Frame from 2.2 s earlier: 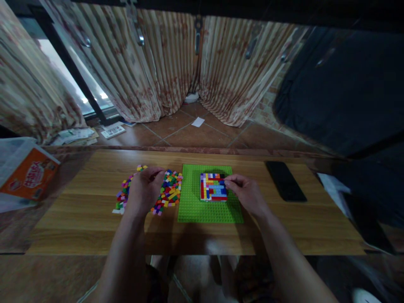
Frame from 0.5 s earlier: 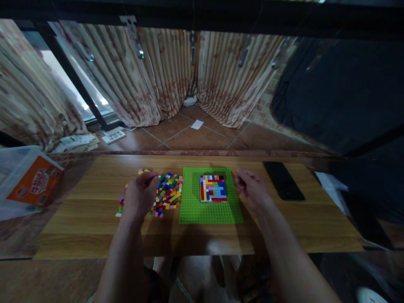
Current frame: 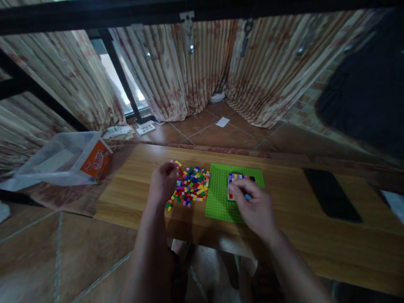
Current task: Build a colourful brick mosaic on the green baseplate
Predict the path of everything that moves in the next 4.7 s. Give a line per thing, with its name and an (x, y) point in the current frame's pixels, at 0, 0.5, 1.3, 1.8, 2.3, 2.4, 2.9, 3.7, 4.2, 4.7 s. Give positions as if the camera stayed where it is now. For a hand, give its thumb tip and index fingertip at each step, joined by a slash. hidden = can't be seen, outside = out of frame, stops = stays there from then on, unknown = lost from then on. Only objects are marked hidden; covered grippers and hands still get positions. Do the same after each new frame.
dark blue brick: hidden hidden hidden hidden (204, 178) (211, 179) (259, 179) (253, 184) (256, 186) (253, 185)
left hand: (178, 170)/(181, 170) (167, 175)/(173, 174) (182, 181)/(192, 175) (182, 179)/(187, 176) (204, 181)/(201, 177) (211, 182)/(208, 178) (217, 176)/(216, 177) (221, 177)/(221, 179) stops
right hand: (233, 186)/(231, 191) (203, 192)/(196, 186) (200, 197)/(193, 197) (202, 197)/(196, 198) (210, 187)/(205, 178) (212, 185)/(209, 177) (262, 181)/(258, 179) (257, 187)/(255, 186) (262, 187)/(258, 187) (256, 187)/(255, 188)

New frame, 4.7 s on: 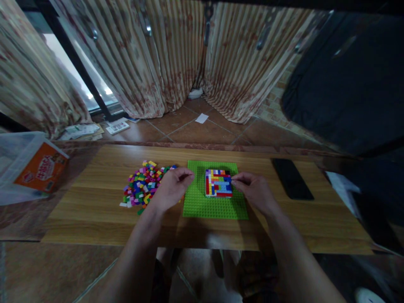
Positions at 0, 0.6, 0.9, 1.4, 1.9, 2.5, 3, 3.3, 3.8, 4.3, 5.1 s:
yellow brick: hidden hidden hidden hidden (150, 166) (153, 167) (159, 168) (161, 163) (214, 173) (237, 186) (232, 188)
left hand: (195, 178)/(197, 180) (196, 179)/(197, 181) (194, 179)/(196, 181) (185, 175)/(188, 177) (135, 171)/(138, 167) (152, 169)/(155, 164) (157, 170)/(157, 169) (159, 166)/(160, 163) (215, 180)/(213, 174) (232, 186)/(228, 171) (209, 183)/(206, 173)
right hand: (231, 181)/(230, 182) (228, 181)/(230, 182) (227, 181)/(230, 180) (225, 174)/(228, 181) (225, 177)/(229, 182) (226, 175)/(227, 181) (235, 168)/(229, 180) (242, 162)/(234, 174) (230, 172)/(224, 173) (237, 183)/(233, 180) (227, 183)/(232, 186)

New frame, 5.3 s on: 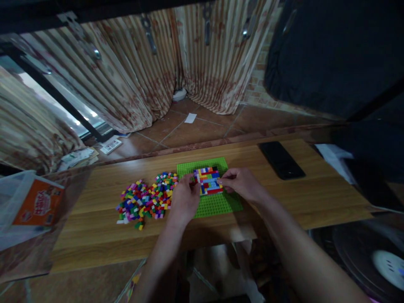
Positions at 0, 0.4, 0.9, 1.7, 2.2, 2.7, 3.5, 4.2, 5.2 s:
small pink brick: hidden hidden hidden hidden (167, 208) (177, 196) (218, 173) (207, 182) (207, 182)
left hand: (198, 184)/(196, 175) (197, 183)/(197, 178) (198, 184)/(202, 180) (137, 194)/(146, 191) (150, 189)/(154, 196) (178, 192)/(180, 204) (179, 188)/(180, 189) (182, 185)/(182, 188) (183, 187)/(184, 187)
right hand: (215, 181)/(221, 183) (216, 179)/(221, 185) (229, 160)/(227, 168) (173, 212)/(172, 214) (170, 208)/(171, 211) (180, 196)/(178, 199) (218, 171)/(218, 170) (209, 183)/(207, 181) (208, 181)/(209, 181)

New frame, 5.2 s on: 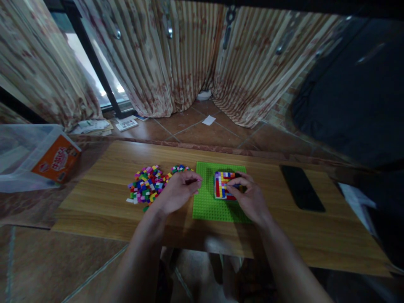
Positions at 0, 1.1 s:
left hand: (204, 184)/(204, 185) (212, 190)/(213, 190)

